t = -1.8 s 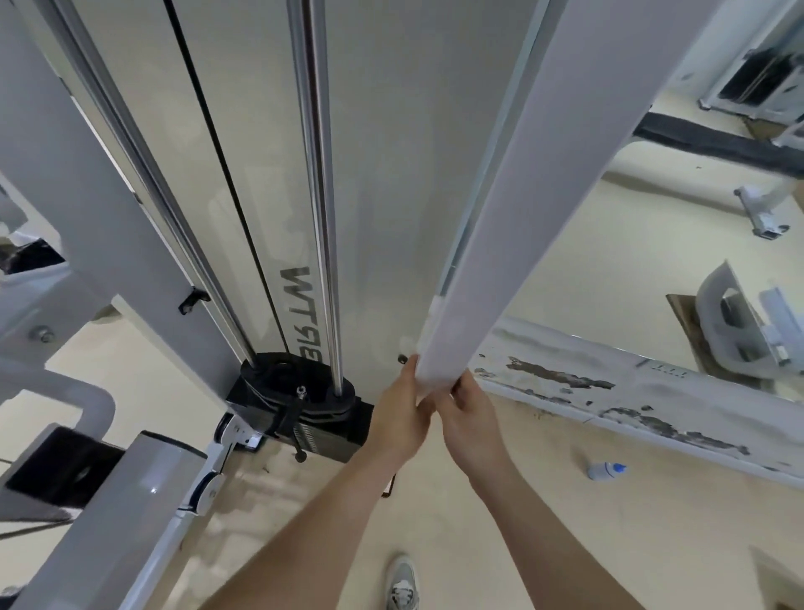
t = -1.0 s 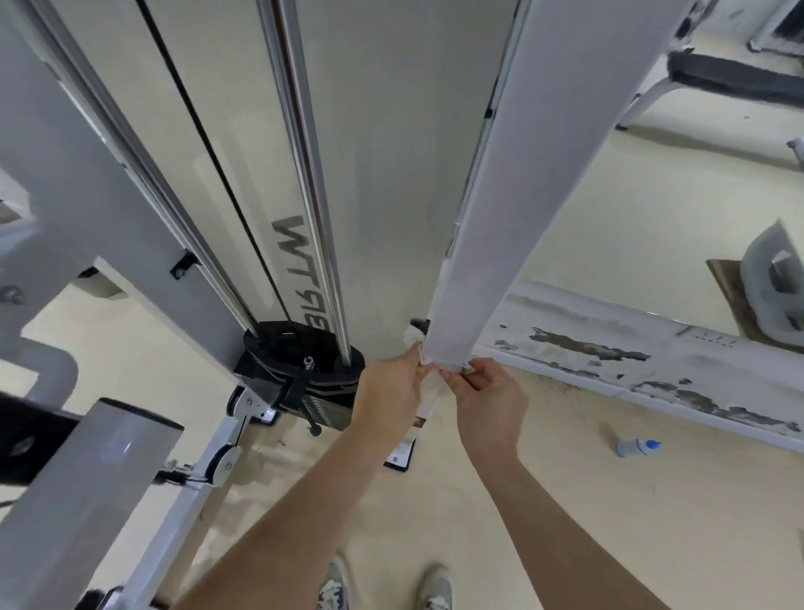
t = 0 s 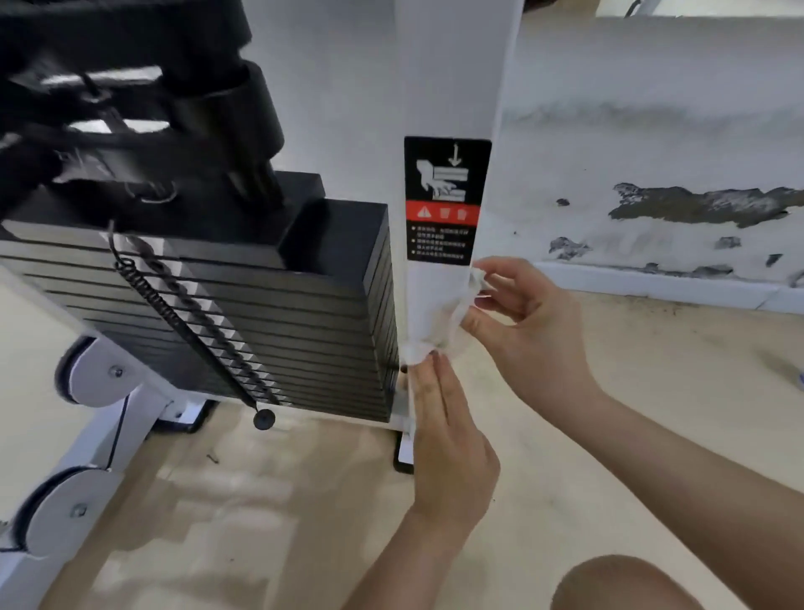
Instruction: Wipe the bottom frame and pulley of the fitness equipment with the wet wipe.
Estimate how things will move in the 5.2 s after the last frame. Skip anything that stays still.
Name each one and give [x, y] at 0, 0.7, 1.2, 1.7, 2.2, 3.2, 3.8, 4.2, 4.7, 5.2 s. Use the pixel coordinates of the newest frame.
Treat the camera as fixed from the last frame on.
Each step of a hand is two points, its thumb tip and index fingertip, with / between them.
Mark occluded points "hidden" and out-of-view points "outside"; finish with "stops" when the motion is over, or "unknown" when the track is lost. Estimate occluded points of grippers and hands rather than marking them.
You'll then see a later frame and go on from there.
white wet wipe: [448, 321] [431, 446] [381, 480] [408, 452] [415, 447] [417, 455] [419, 451] [415, 450] [419, 465] [391, 435]
left hand: [450, 420]/[437, 363] [424, 468]/[417, 486] [334, 479]/[318, 509] [380, 446]/[383, 450] [393, 478]/[405, 438] [392, 457]/[395, 456] [385, 472]/[398, 448] [397, 481]/[410, 467] [390, 451]/[393, 453] [395, 432]/[395, 424]
right hand: [455, 310]/[469, 266] [439, 425]/[451, 423] [414, 481]/[428, 489] [447, 454]/[463, 446] [404, 504]/[412, 461] [432, 479]/[433, 452] [420, 484]/[438, 454] [436, 479]/[426, 470] [441, 469]/[432, 470] [383, 449]/[373, 441]

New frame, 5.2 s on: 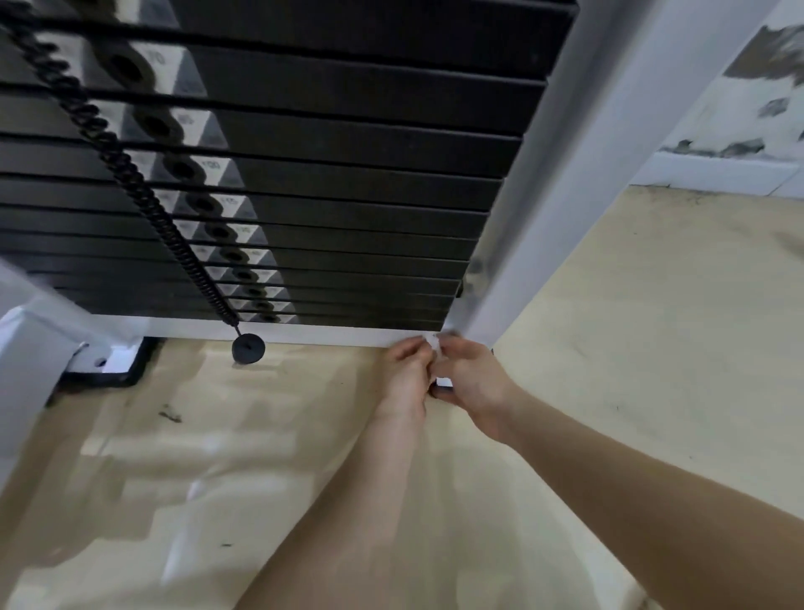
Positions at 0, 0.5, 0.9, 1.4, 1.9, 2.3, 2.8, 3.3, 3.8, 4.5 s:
white wet wipe: [436, 352] [409, 450] outside hidden hidden hidden outside outside hidden hidden
left hand: [436, 349]/[439, 338] [407, 448]/[394, 432] outside unknown
right hand: [431, 370]/[414, 361] [409, 437]/[392, 444] [143, 503]/[135, 526] unknown

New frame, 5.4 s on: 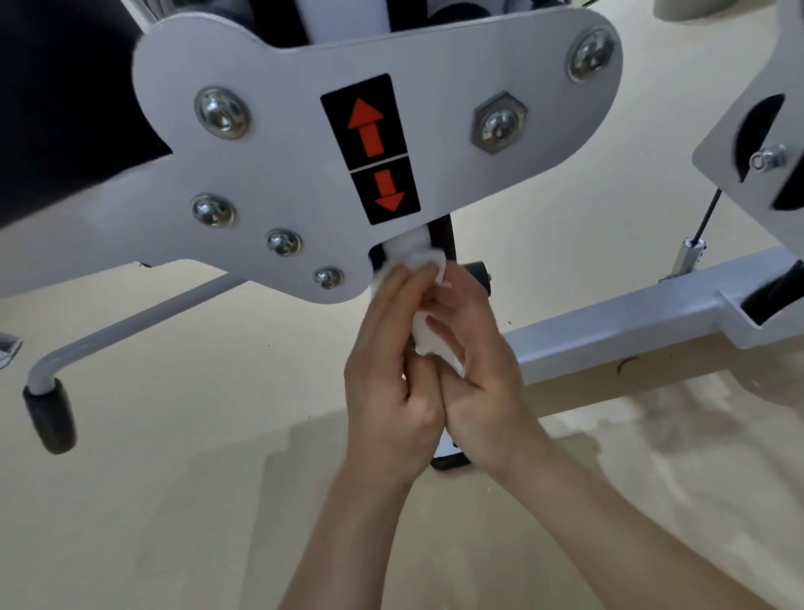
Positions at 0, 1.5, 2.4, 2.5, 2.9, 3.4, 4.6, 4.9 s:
white wet wipe: [421, 283] [485, 320] [549, 317] [547, 318] [592, 307] hidden [637, 355] [556, 367]
left hand: [410, 359]/[427, 270] [465, 463]/[497, 427] [515, 371]/[526, 343] [514, 367]/[526, 331] [623, 371]/[645, 308] [607, 346]/[609, 284] [642, 343]/[612, 305] [560, 370]/[545, 337]
right hand: [427, 351]/[422, 267] [476, 399]/[484, 346] [540, 357]/[538, 304] [532, 378]/[524, 320] [597, 396]/[611, 347] [674, 411]/[652, 353] [718, 406]/[704, 393] [720, 395]/[705, 381]

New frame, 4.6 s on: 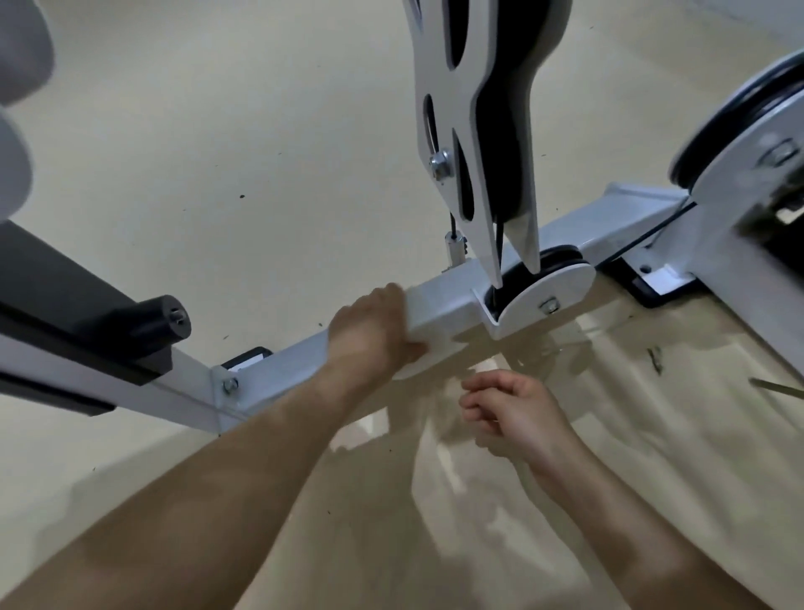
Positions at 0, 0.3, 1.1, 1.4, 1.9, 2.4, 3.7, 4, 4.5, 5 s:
white wet wipe: [421, 352] [344, 377] [522, 343] [535, 292] [506, 326] [543, 318] [519, 324] [496, 339] [482, 314] [490, 323]
left hand: [425, 340]/[397, 304] [346, 382]/[336, 345] [513, 370]/[517, 334] [522, 360]/[523, 326] [497, 368]/[520, 337] [519, 361]/[561, 290] [486, 382]/[508, 356] [466, 360]/[488, 351] [472, 309]/[481, 312] [488, 308]/[491, 318]
right hand: [473, 401]/[461, 390] [469, 394]/[458, 381] [512, 337]/[513, 334] [540, 299]/[532, 291] [508, 330]/[515, 310] [543, 322]/[549, 305] [513, 327]/[509, 325] [511, 327]/[521, 320] [495, 335]/[500, 329] [492, 338]/[483, 319]

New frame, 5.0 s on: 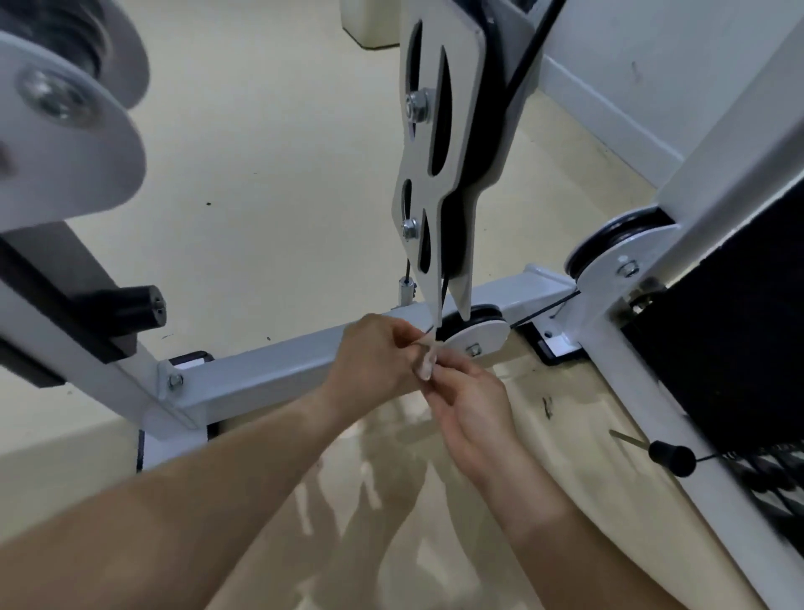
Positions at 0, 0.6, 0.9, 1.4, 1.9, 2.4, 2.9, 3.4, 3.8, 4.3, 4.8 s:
white wet wipe: [427, 355] [415, 303] [441, 288] [416, 276] [406, 213] [412, 198] [428, 184] [427, 77] [394, 34] [400, 8] [455, 35]
left hand: [427, 342]/[428, 351] [408, 303]/[403, 300] [424, 270]/[420, 269] [431, 263]/[436, 260] [399, 201]/[393, 195] [416, 192]/[414, 175] [429, 175]/[425, 149] [409, 51]/[409, 17] [391, 35]/outside [387, 15]/outside [436, 91]/[447, 58]
right hand: [427, 368]/[422, 351] [463, 348]/[448, 297] [443, 243]/[500, 219] [424, 281]/[441, 271] [422, 144]/[453, 134] [463, 63]/outside [466, 54]/[458, 19] outside outside outside [439, 38]/[427, 48]

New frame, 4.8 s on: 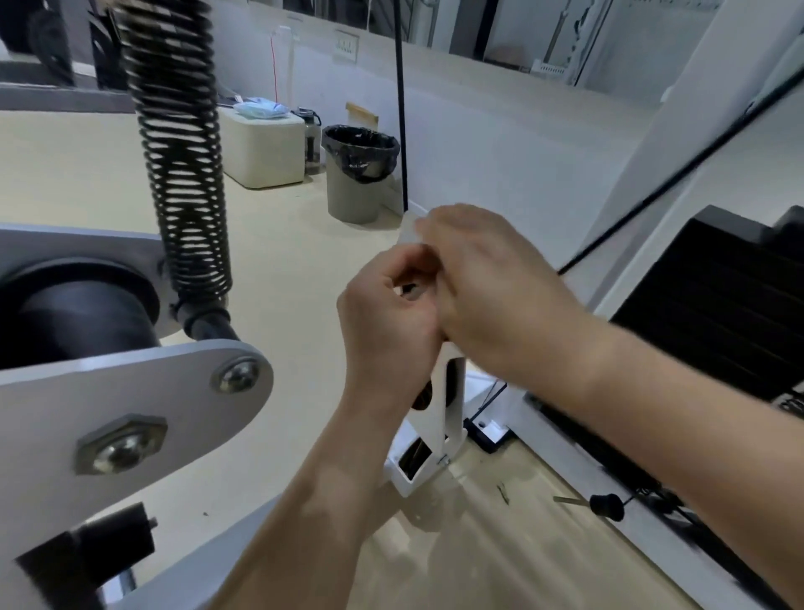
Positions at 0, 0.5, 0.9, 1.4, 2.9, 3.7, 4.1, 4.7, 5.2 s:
white wet wipe: [449, 258] [510, 286] [448, 346] [479, 324] [440, 401] [392, 324] [391, 337] [372, 356] [417, 351]
left hand: [437, 289]/[453, 275] [495, 284]/[495, 270] [440, 338]/[447, 329] [468, 339]/[477, 329] [434, 368]/[442, 363] [388, 401]/[359, 356] [401, 359]/[396, 338] [377, 358]/[373, 345] [424, 362]/[426, 344]
right hand: [449, 266]/[426, 261] [491, 335]/[479, 332] [474, 350]/[467, 345] [478, 346]/[472, 338] [457, 447]/[439, 398] [417, 338]/[408, 358] [445, 381]/[430, 368] [445, 411]/[443, 356] [461, 408]/[452, 360]

